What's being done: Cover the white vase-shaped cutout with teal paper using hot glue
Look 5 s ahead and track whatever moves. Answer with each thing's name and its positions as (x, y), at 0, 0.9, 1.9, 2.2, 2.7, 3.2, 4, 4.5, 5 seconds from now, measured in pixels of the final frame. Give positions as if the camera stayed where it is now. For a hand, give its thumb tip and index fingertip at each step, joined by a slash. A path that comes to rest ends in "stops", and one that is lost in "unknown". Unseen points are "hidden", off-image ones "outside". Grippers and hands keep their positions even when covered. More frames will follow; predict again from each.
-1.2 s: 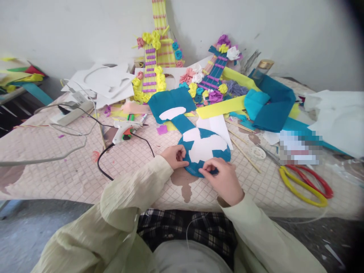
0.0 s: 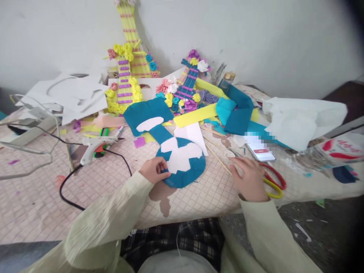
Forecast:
roll of clear tape: hidden hidden (187, 197) (188, 205) (179, 215) (185, 218) (193, 236) (184, 195) (178, 188)
scissors with red and yellow handles: (268, 177) (268, 177) (268, 177) (268, 177) (268, 177) (268, 177) (268, 177) (255, 170) (266, 191)
left hand: (170, 174)/(164, 170) (156, 186)/(164, 177) (190, 213)/(181, 183) (192, 223)/(184, 189) (186, 218)/(183, 200) (190, 222)/(191, 212) (199, 231)/(201, 198) (188, 203)/(189, 177) (182, 197)/(187, 171)
right hand: (231, 165)/(228, 160) (234, 159)/(229, 157) (201, 205)/(192, 192) (197, 205)/(196, 205) (203, 204)/(204, 209) (204, 194)/(205, 198) (229, 170)/(229, 165) (259, 177)/(259, 166) (257, 207)/(255, 174)

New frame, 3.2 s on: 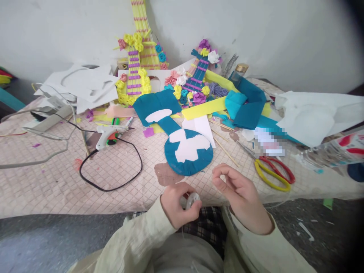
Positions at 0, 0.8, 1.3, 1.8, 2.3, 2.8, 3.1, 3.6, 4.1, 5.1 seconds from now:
roll of clear tape: (193, 202) (201, 216) (193, 180) (187, 172) (190, 174) (192, 179) (189, 172) (193, 175) (193, 178) (195, 173)
scissors with red and yellow handles: (265, 165) (265, 165) (263, 163) (274, 182) (249, 174) (250, 176) (261, 169) (256, 162) (263, 166) (263, 166)
left hand: (198, 204)/(198, 197) (208, 211)/(210, 183) (197, 187)/(198, 163) (192, 180)/(197, 157) (197, 183)/(204, 158) (199, 187)/(207, 161) (195, 180)/(196, 147) (204, 190)/(190, 136) (205, 193)/(193, 140) (203, 183)/(196, 143)
right hand: (214, 178)/(214, 182) (238, 160)/(237, 156) (266, 171)/(268, 160) (263, 197)/(263, 166) (244, 192)/(236, 164) (246, 191)/(236, 166) (255, 176)/(252, 162) (247, 164)/(244, 159) (206, 175)/(205, 176) (207, 172)/(204, 166)

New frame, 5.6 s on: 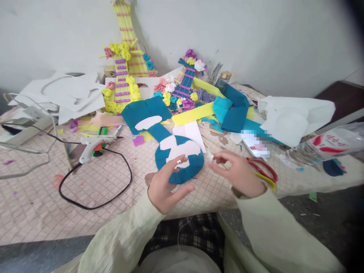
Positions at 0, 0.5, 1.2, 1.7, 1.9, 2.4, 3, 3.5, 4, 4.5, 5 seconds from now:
roll of clear tape: (210, 157) (228, 142) stops
short strip of clear tape: (180, 162) (182, 171) (179, 185) (178, 175) (176, 173) (172, 170) (172, 170) (173, 171) (173, 171) hidden hidden
left hand: (192, 189)/(186, 157) (180, 179)/(186, 182) (172, 190)/(173, 196) (172, 177)/(171, 179) (170, 174)/(167, 177) (166, 170)/(164, 172) (166, 171)/(165, 172) (166, 170)/(162, 170) (166, 180)/(173, 170) (164, 177)/(170, 171) (164, 181)/(168, 170)
right hand: (209, 162)/(211, 161) (194, 162)/(191, 162) (187, 186)/(187, 190) (186, 175)/(186, 178) (182, 173)/(183, 177) (178, 169)/(179, 176) (178, 170)/(179, 176) (182, 170)/(184, 172) (180, 178)/(173, 172) (182, 176)/(177, 173) (201, 170)/(196, 167)

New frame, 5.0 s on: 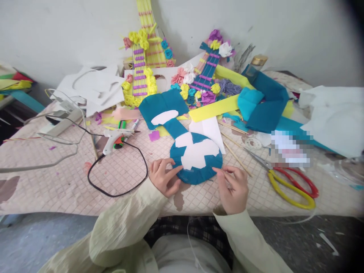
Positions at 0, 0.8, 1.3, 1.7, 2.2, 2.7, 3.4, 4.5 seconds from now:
teal and white vase-shaped cutout: (183, 138) (183, 138) (184, 135) (191, 117) (207, 82) (188, 75) (196, 89) (191, 94)
left hand: (179, 180)/(183, 169) (174, 171)/(178, 160) (173, 169)/(170, 152) (171, 167)/(166, 145) (193, 140)/(179, 120) (181, 127)/(166, 115) (178, 130)/(168, 120) (168, 124)/(169, 123)
right hand: (219, 174)/(214, 169) (220, 174)/(221, 165) (217, 154)/(219, 147) (235, 161)/(239, 147) (234, 141)/(239, 122) (203, 126)/(210, 110) (202, 137)/(207, 126) (205, 135)/(207, 128)

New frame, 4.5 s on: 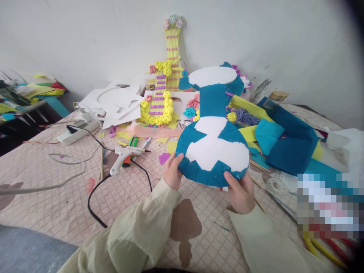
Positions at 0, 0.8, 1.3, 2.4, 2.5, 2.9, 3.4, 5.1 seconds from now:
teal and white vase-shaped cutout: (212, 125) (216, 123) (217, 122) (224, 121) (224, 122) (220, 119) (218, 120) (215, 172)
left hand: (184, 153)/(184, 151) (181, 151)/(187, 150) (186, 155)/(189, 150) (189, 160)/(193, 157) (190, 160)/(193, 158) (190, 159)/(189, 154) (190, 159)/(189, 154) (201, 171)/(200, 172)
right hand: (224, 172)/(226, 162) (230, 172)/(234, 159) (232, 171)/(236, 156) (233, 169)/(232, 161) (232, 169)/(232, 163) (228, 175)/(230, 168) (228, 175)/(230, 162) (233, 178)/(225, 178)

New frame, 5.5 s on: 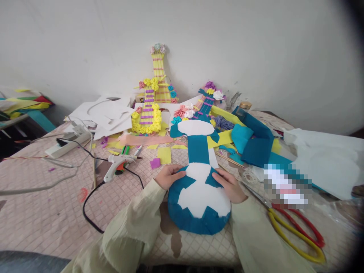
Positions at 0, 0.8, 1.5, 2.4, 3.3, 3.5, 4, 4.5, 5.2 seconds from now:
teal and white vase-shaped cutout: (198, 170) (197, 170) (197, 171) (187, 167) (189, 171) stops
roll of clear tape: (251, 174) (251, 174) (251, 174) (248, 176) (250, 176) (250, 177) (244, 170) (209, 196) (210, 236)
left hand: (188, 174)/(188, 174) (188, 171)/(186, 174) (186, 172)/(188, 171) (175, 161)/(176, 165) (178, 169)/(180, 166) (178, 170)/(181, 167) (175, 162)/(175, 157) (205, 205)/(208, 197) (210, 234)/(208, 206)
right hand: (212, 173)/(207, 173) (210, 173)/(205, 173) (210, 173)/(207, 173) (262, 184)/(253, 179) unknown

